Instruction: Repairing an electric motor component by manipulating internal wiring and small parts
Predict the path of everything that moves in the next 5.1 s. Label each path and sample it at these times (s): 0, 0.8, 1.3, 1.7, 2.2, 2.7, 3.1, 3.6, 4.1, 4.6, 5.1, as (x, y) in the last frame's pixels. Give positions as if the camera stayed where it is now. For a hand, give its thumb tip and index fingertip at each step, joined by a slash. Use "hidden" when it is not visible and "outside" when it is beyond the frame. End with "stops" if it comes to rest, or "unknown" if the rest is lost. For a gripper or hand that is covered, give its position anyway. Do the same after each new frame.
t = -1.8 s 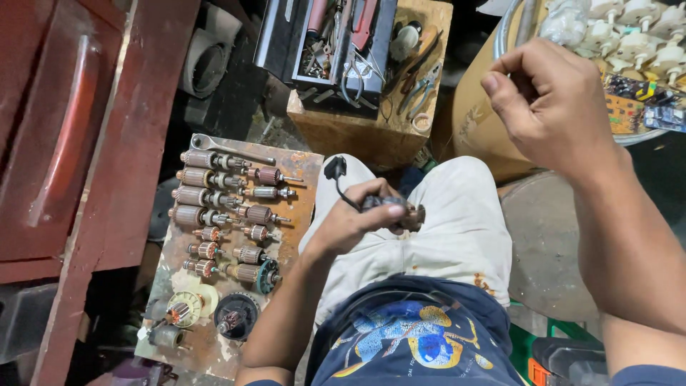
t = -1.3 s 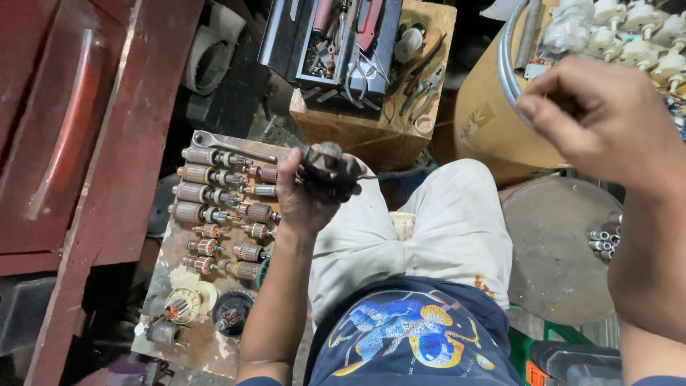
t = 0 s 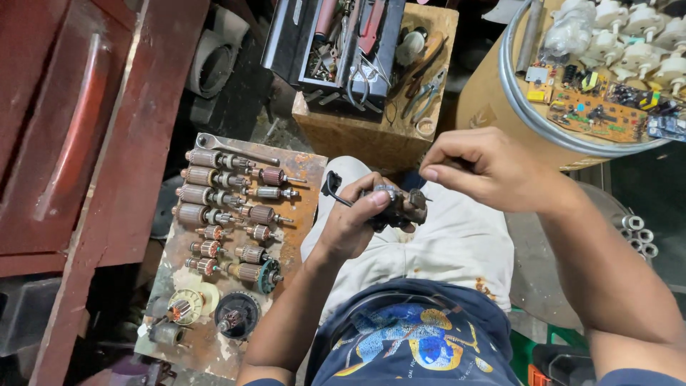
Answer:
black multi-pole stator with cable leads: (397, 207) (383, 185) (399, 205) (384, 204) (379, 192) (382, 193) (404, 207) (407, 223) (354, 196) (364, 183) (390, 204)
thin copper winding wire: hidden hidden hidden (437, 161) (453, 156) (443, 163) (434, 168) (424, 175) (430, 161) (421, 200) hidden
left hand: (390, 196)/(388, 207) (362, 162)/(372, 179) (406, 194)/(407, 196) (361, 198)/(376, 199) (360, 182)/(372, 186) (363, 183)/(378, 183) (407, 201)/(404, 210) (403, 221)/(405, 221) (323, 182)/(349, 184) (346, 161)/(366, 163) (372, 193)/(389, 193)
right hand: (432, 174)/(431, 179) (415, 194)/(422, 192) (403, 178)/(415, 174) (468, 120)/(482, 118) (519, 121)/(527, 121) (427, 193)/(422, 177) (416, 173)/(415, 172) (440, 152)/(438, 144) (489, 152)/(485, 146) (467, 225)/(469, 222) (424, 214)/(400, 170)

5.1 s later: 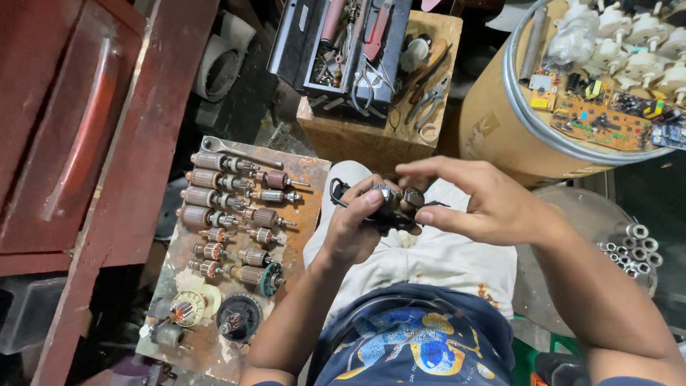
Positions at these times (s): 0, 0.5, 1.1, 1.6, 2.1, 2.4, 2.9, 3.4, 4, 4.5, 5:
black multi-pole stator with cable leads: (392, 207) (387, 205) (396, 206) (405, 220) (377, 219) (377, 193) (384, 208) (384, 218) (378, 203) (374, 202) (363, 192)
thin copper winding wire: hidden hidden hidden hidden (441, 153) (422, 202) hidden hidden hidden hidden (403, 201)
left hand: (374, 195)/(391, 196) (374, 193)/(385, 203) (397, 193)/(396, 208) (412, 223)/(409, 223) (352, 211)/(366, 214) (371, 176)/(379, 183) (365, 194)/(385, 198) (356, 191)/(379, 214) (346, 179)/(364, 192) (348, 179)/(362, 194) (331, 163)/(369, 168)
right hand: (426, 217)/(403, 174) (430, 200)/(432, 207) (417, 205)/(412, 208) (429, 184)/(427, 181) (478, 136)/(481, 136) (459, 222)/(457, 220) (429, 218)/(404, 174) (426, 215)/(391, 177) (428, 212)/(420, 204) (422, 209)/(413, 217) (425, 207)/(414, 213)

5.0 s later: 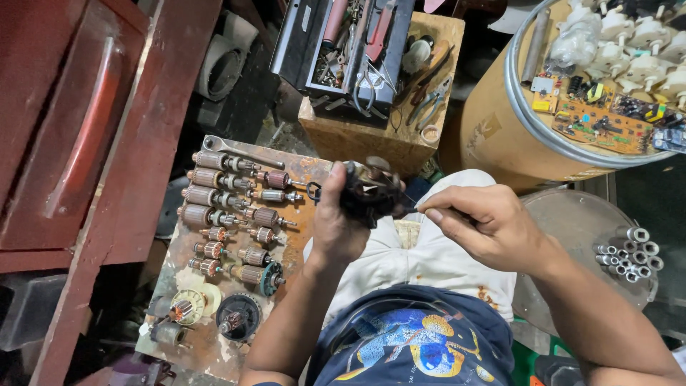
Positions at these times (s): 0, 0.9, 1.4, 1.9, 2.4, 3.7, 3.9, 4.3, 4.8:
black multi-pole stator with cable leads: (369, 191) (363, 187) (397, 206) (386, 203) (395, 212) (379, 200) (384, 214) (390, 218) (375, 203)
thin copper winding wire: (409, 200) (420, 199) hidden hidden hidden hidden (435, 177) hidden hidden
left hand: (338, 161)/(375, 167) (336, 158)/(376, 160) (405, 199)/(391, 210) (357, 184)/(381, 190) (371, 200)/(382, 211) (357, 156)/(385, 177) (362, 164)/(396, 186) (377, 179)/(390, 192) (360, 169)/(369, 177)
right hand: (432, 208)/(420, 213) (466, 224)/(454, 226) (507, 150)/(496, 149) (494, 152)/(501, 97) (434, 213)/(428, 216) (448, 209)/(444, 212) (461, 163)/(455, 163) (438, 196)/(426, 194) (434, 219)/(429, 218)

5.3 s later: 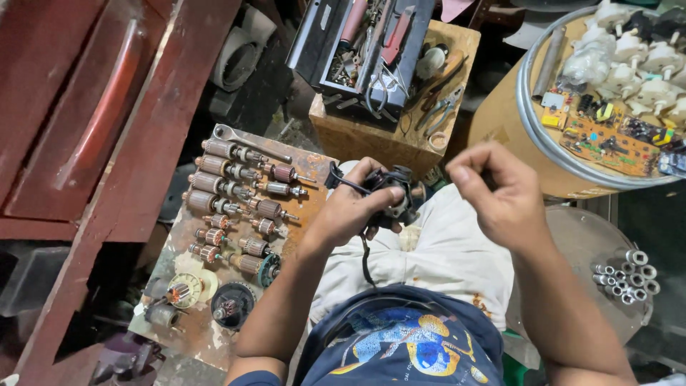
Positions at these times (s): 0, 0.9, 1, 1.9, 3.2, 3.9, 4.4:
black multi-pole stator with cable leads: (391, 198) (387, 217) (383, 219) (403, 289) (384, 206) stops
left hand: (395, 191)/(390, 180) (386, 215)/(381, 186) (379, 214)/(377, 190) (406, 286)/(403, 267) (383, 197)/(377, 188) (389, 204)/(379, 192) (381, 194)/(376, 188)
right hand: (458, 170)/(450, 169) (422, 226)/(419, 218) (412, 232)/(410, 230) (451, 282)/(440, 288) (419, 220)/(407, 214) (416, 212)/(407, 203) (417, 204)/(410, 206)

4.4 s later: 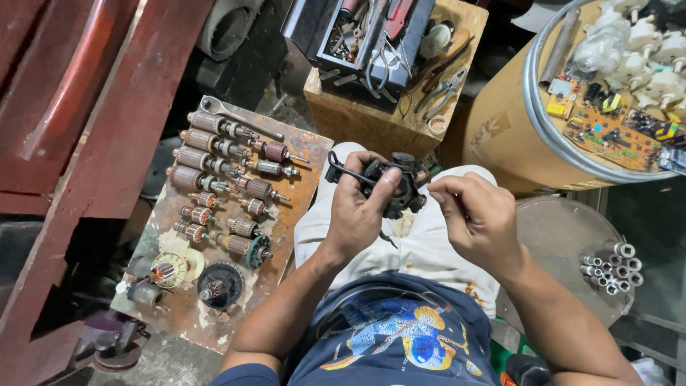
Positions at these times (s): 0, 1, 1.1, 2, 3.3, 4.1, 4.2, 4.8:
black multi-pole stator with cable leads: (394, 187) (382, 180) (388, 185) (388, 192) (387, 185) (388, 188) (382, 177) (385, 186)
left hand: (394, 172)/(387, 166) (375, 155)/(380, 157) (375, 162)/(386, 160) (384, 189)/(396, 163) (385, 194)/(388, 147) (385, 194)/(391, 156) (383, 181)/(384, 146) (379, 189)/(391, 154)
right hand: (434, 186)/(427, 187) (466, 200)/(460, 202) (467, 193)/(463, 193) (441, 173)/(435, 171) (432, 194)/(430, 182) (443, 172)/(439, 172) (439, 192)/(440, 191) (439, 161)/(437, 161)

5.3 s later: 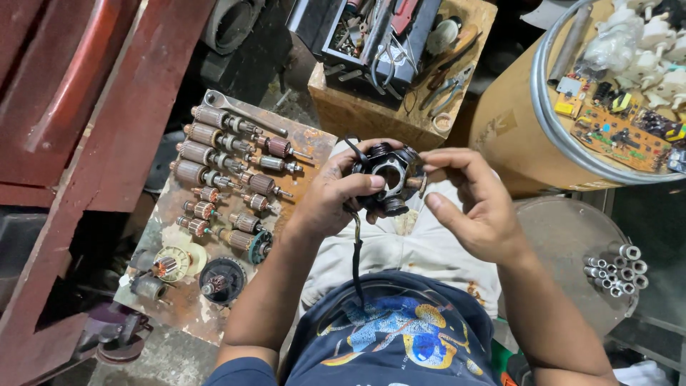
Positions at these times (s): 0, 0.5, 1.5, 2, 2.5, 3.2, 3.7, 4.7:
black multi-pole stator with cable leads: (387, 178) (392, 181) (382, 164) (389, 173) (388, 169) (376, 160) (388, 179) (378, 163)
left hand: (381, 180)/(397, 140) (375, 174)/(396, 153) (373, 160)/(378, 150) (381, 168)/(394, 142) (385, 164)/(393, 137) (368, 155)/(379, 127) (378, 173)/(399, 140) (373, 161)/(382, 126)
right hand: (429, 201)/(432, 163) (431, 185)/(434, 174) (429, 241)/(430, 245) (426, 200)/(428, 153) (429, 211)/(426, 208) (436, 220)/(438, 218) (441, 185)/(433, 183) (434, 238)/(433, 240)

